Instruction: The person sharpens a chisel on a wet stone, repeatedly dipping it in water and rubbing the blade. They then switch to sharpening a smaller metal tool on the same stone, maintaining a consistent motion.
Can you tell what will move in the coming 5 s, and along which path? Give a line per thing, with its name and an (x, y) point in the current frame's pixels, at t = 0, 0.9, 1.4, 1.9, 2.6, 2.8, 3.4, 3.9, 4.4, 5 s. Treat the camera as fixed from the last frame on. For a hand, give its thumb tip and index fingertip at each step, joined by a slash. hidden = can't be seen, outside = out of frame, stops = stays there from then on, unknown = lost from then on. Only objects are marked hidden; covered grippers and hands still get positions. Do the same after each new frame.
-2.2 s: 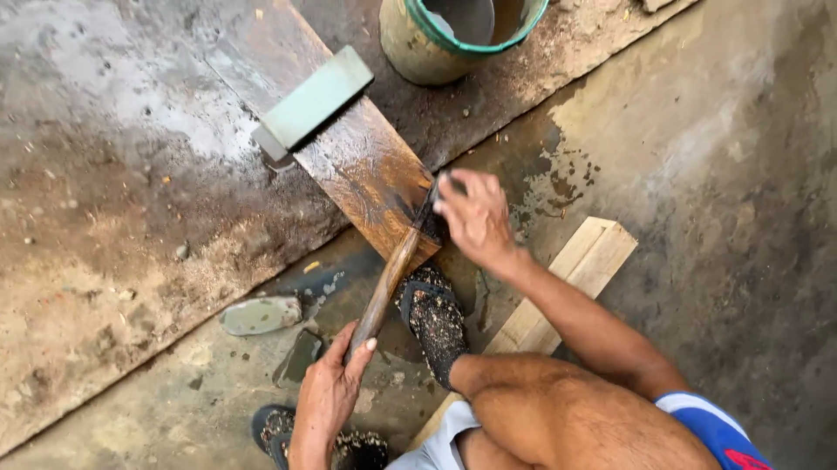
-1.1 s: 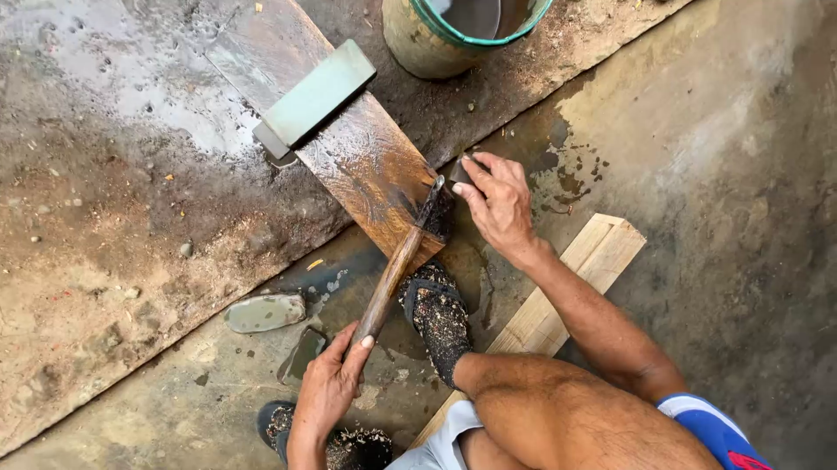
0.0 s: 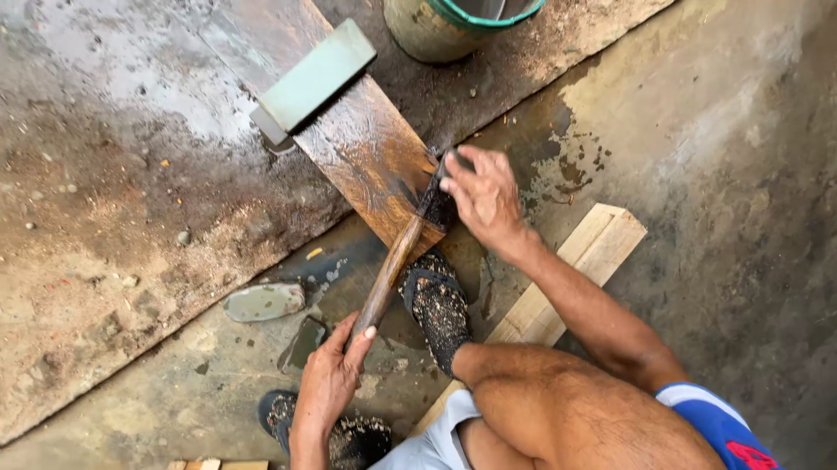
small grooved dark gray slipstone: (456, 162) (455, 177) (450, 180) (458, 166) (460, 170) (466, 156) (455, 168) (456, 166) (463, 155) (458, 169)

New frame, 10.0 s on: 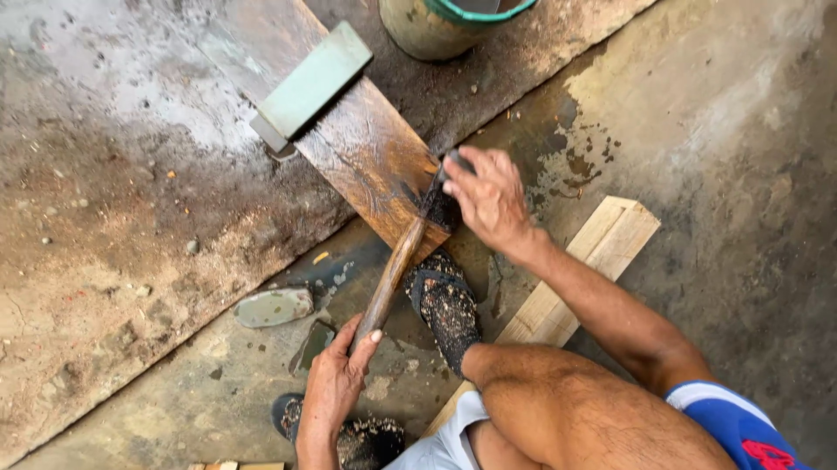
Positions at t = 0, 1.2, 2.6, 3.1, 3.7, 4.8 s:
small grooved dark gray slipstone: (458, 162) (456, 172) (460, 157) (455, 158) (462, 163) (478, 155)
right hand: (449, 189)/(446, 163) (451, 193)/(446, 172) (450, 187)/(448, 163) (446, 187)/(445, 164) (456, 186)/(450, 165) (467, 175)/(466, 154)

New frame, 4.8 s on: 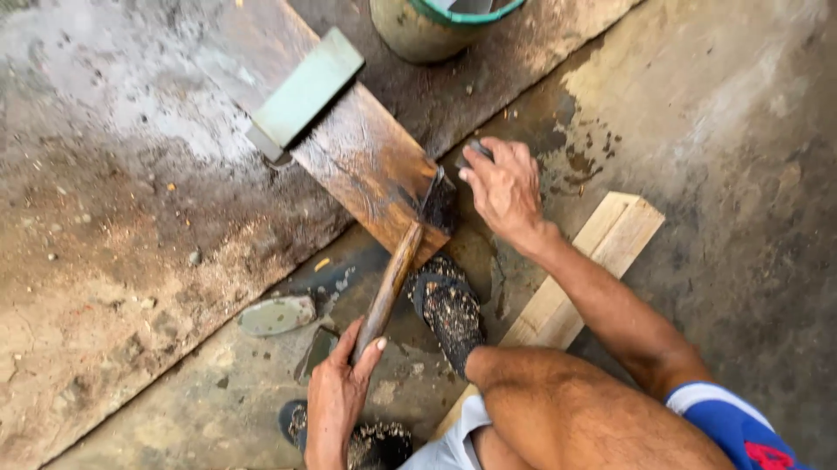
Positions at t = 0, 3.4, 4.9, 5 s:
long wooden-handled chisel: (394, 275) outside outside outside
small grooved dark gray slipstone: (476, 153) hidden (340, 94) (340, 94)
left hand: (378, 339)/(358, 318) outside/(208, 446) outside outside
right hand: (466, 173)/(464, 152) outside outside outside

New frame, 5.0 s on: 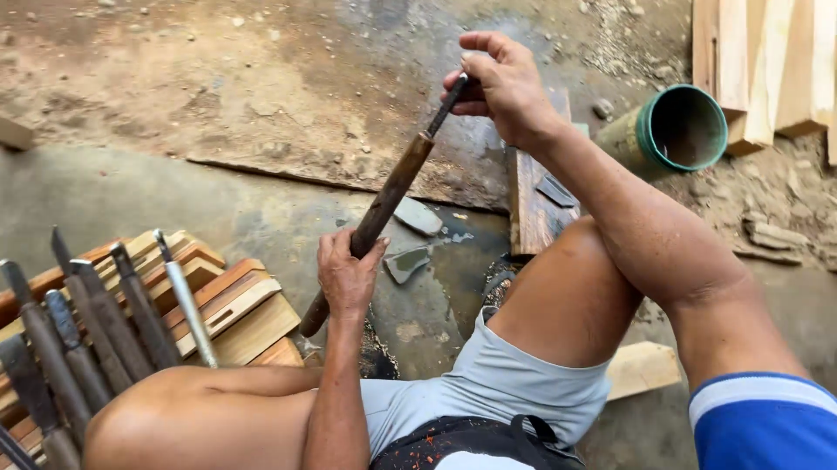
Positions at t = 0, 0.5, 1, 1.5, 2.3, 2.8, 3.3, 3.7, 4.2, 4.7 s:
long wooden-handled chisel: (395, 192) (478, 146) (639, 164) (601, 261) (589, 233) (590, 218) (568, 200) (596, 254) (625, 268) (694, 266)
small grooved dark gray slipstone: (557, 191) (557, 191) (557, 191) (557, 191) (557, 191) (545, 169) (524, 150) stops
flat angular green whetstone: (407, 264) (407, 264) (407, 264) (407, 264) (534, 217) (554, 197) stops
left hand: (385, 243)/(357, 235) (461, 223)/(443, 202) (591, 257)/(582, 224) (385, 212)/(370, 199) (528, 238)/(520, 204) (533, 178)/(550, 166) (562, 192)/(563, 196) (549, 192)/(558, 205) (565, 195)/(574, 206) (552, 202)/(559, 209)
right hand: (465, 61)/(460, 41) (544, 52)/(530, 37) (685, 55)/(664, 74) (608, 212)/(618, 193) (584, 231)/(591, 212) (587, 224)/(592, 207) (572, 200)/(579, 198) (610, 118)/(613, 117) (629, 114)/(638, 124) (583, 195)/(577, 177)

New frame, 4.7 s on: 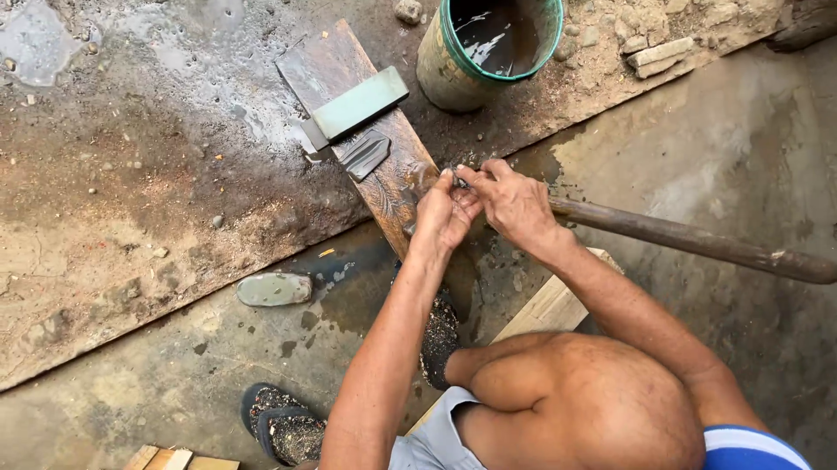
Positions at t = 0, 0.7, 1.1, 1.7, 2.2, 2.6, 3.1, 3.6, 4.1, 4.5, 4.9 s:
long wooden-handled chisel: (641, 228) (611, 275) (623, 258) (630, 255) (627, 264) (625, 267) (632, 273) (631, 261) (629, 247) (629, 270) (631, 275)
left hand: (447, 175)/(460, 181) (446, 249)/(417, 203) stops
right hand: (481, 193)/(462, 173) (471, 213)/(454, 197) (463, 223)/(447, 203) (465, 210)/(448, 198) (465, 209)/(445, 201) (466, 215)/(448, 204) (468, 216)/(448, 204) (465, 213)/(444, 202) (462, 214)/(447, 205) stops

